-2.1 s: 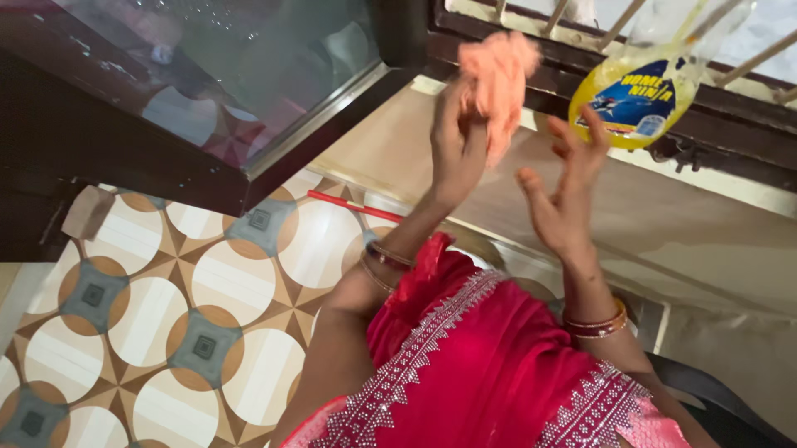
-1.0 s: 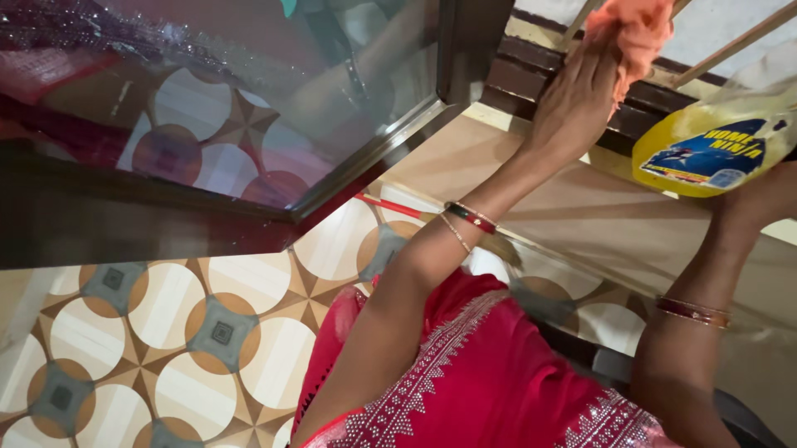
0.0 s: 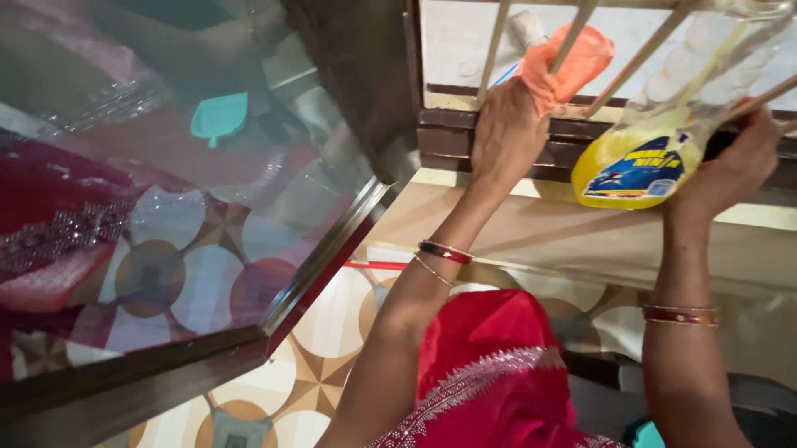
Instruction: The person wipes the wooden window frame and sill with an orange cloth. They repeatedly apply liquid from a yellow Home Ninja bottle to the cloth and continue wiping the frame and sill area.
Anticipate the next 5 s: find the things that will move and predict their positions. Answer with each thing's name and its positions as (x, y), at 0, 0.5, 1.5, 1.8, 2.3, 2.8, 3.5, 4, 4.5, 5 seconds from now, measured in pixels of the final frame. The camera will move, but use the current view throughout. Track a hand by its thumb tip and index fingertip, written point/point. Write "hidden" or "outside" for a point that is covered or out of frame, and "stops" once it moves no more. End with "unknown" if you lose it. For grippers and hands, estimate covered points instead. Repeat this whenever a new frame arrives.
orange cloth: (567, 65) (548, 61) (549, 63) (552, 63) (541, 61) (578, 54) (580, 9) (542, 75) outside (574, 51)
left hand: (542, 109)/(528, 85) (533, 109)/(515, 77) (541, 109)/(523, 80) (543, 110)/(522, 77) (538, 115)/(524, 79) (572, 84)/(550, 53) (591, 32)/(599, 10) (544, 110)/(546, 67) (577, 32)/outside (549, 92)/(578, 39)
right hand: (712, 131)/(739, 109) (676, 115)/(722, 96) (686, 122)/(738, 96) (695, 124)/(743, 98) (681, 121)/(720, 103) (726, 85)/(712, 116) (716, 73)/(711, 107) (719, 67)/(713, 100) (712, 68)/(708, 99) (719, 71)/(715, 103)

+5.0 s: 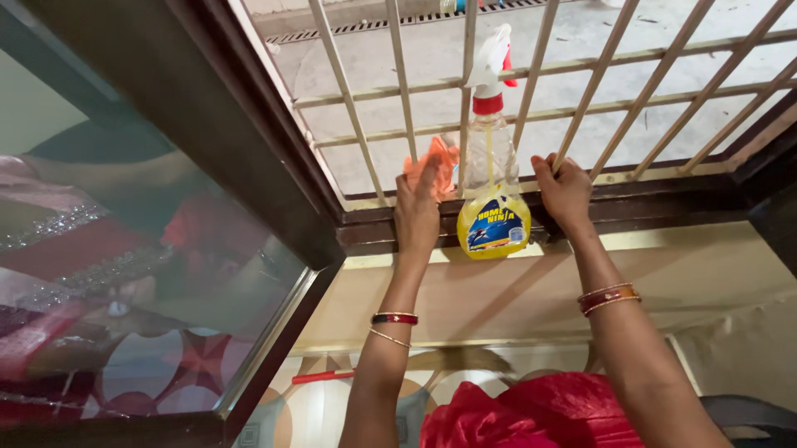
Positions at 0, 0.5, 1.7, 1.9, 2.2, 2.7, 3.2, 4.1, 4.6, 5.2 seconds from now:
orange cloth: (433, 168) (374, 155) (396, 214) (396, 209) (392, 192) (370, 218) (360, 204) (456, 289) (615, 216) (558, 183)
left hand: (428, 197)/(431, 160) (381, 186)/(367, 156) (437, 247)/(410, 225) (447, 235)/(413, 211) (436, 213)/(407, 194) (413, 240)/(378, 224) (396, 216)/(368, 201) (441, 306)/(433, 279) (421, 245)/(425, 225) (450, 176)/(454, 164)
right hand: (537, 159)/(549, 179) (538, 164)/(549, 182) (532, 168)/(546, 174) (530, 173)/(544, 178) (536, 175)/(547, 177) (538, 178)/(549, 177) (539, 178)/(549, 178) (505, 283)/(534, 245) (620, 222)/(622, 207) (525, 226)/(546, 190)

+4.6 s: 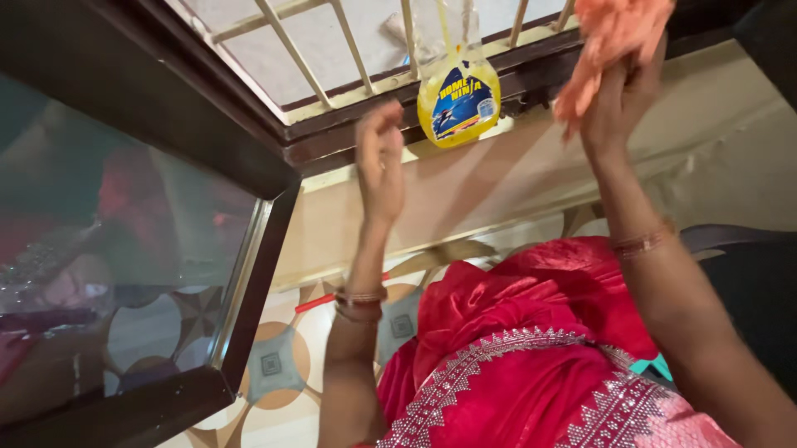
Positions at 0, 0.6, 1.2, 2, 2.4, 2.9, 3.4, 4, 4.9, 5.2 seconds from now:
orange cloth: (613, 44) (540, 20) outside outside outside outside (587, 6) (583, 17) (551, 63) outside
left hand: (395, 131)/(393, 107) (410, 38)/(412, 25) (439, 46)/outside (448, 32)/outside (452, 35)/outside (453, 38)/outside (455, 35)/outside (456, 41)/outside stops
right hand: (620, 50)/(621, 30) (507, 86)/(526, 34) (503, 30)/(519, 2) (565, 59)/(605, 5) outside (614, 10)/outside (537, 40)/outside outside (517, 91)/(523, 49) (596, 9)/outside

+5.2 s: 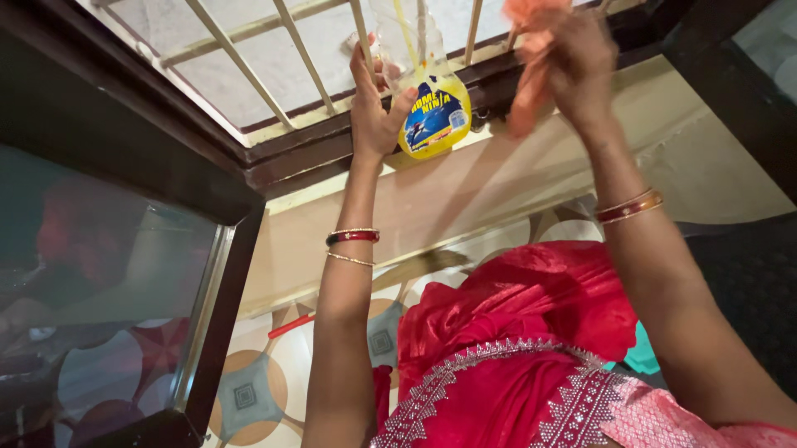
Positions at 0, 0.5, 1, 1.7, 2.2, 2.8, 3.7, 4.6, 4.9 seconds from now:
orange cloth: (536, 44) (522, 16) (553, 48) (476, 22) (484, 57) outside outside outside outside
right hand: (552, 54)/(547, 37) (487, 48)/(490, 10) (510, 85)/(514, 69) (439, 80)/(434, 55) (456, 106)/(448, 80) outside (555, 8)/outside outside outside

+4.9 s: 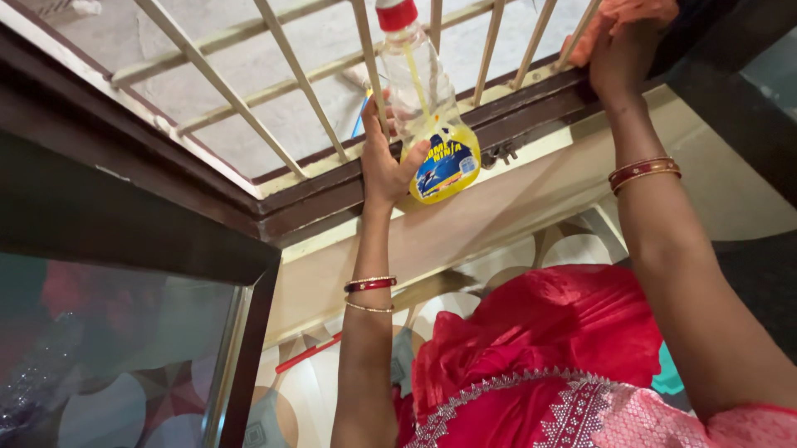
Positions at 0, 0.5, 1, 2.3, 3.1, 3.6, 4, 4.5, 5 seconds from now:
orange cloth: (619, 17) (604, 59) (456, 62) (254, 132) (284, 138) (212, 154) (184, 107) (187, 122) (269, 179)
left hand: (429, 142)/(382, 88) (429, 137)/(379, 85) (425, 141)/(377, 88) (413, 134)/(364, 101) (402, 125)/(334, 83) (401, 127)/(333, 84) (404, 132)/(335, 83) (401, 135)/(342, 89) (405, 139)/(349, 96)
right hand: (606, 17)/(615, 15) (590, 87)/(595, 59) (456, 77)/(451, 41) (291, 136)/(248, 116) (292, 177)/(291, 156) (253, 196)/(210, 173) (201, 143)/(158, 109) (214, 149)/(180, 123) (297, 212)/(294, 201)

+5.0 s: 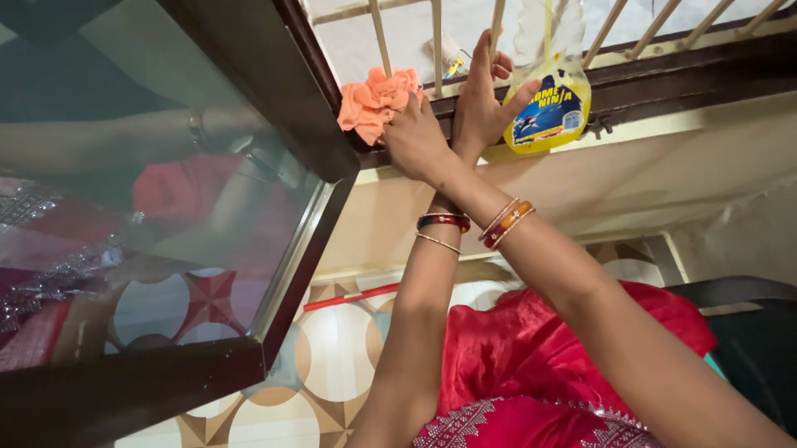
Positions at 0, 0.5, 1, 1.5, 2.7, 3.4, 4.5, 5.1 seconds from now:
orange cloth: (377, 102) (451, 83) (670, 11) (657, 17) (715, 60) (710, 66) outside (753, 17)
left hand: (537, 85)/(494, 28) (533, 82)/(491, 31) (544, 80)/(508, 18) (545, 69)/(511, 7) (567, 75)/(528, 18) (571, 82)/(538, 23) (572, 79)/(528, 17) (572, 85)/(531, 24)
right hand: (393, 142)/(392, 132) (457, 141)/(462, 122) (600, 34)/outside (583, 58)/(592, 30) (687, 67)/(764, 36) (681, 79)/(780, 36) (662, 53)/(714, 2) (665, 60)/(713, 12)

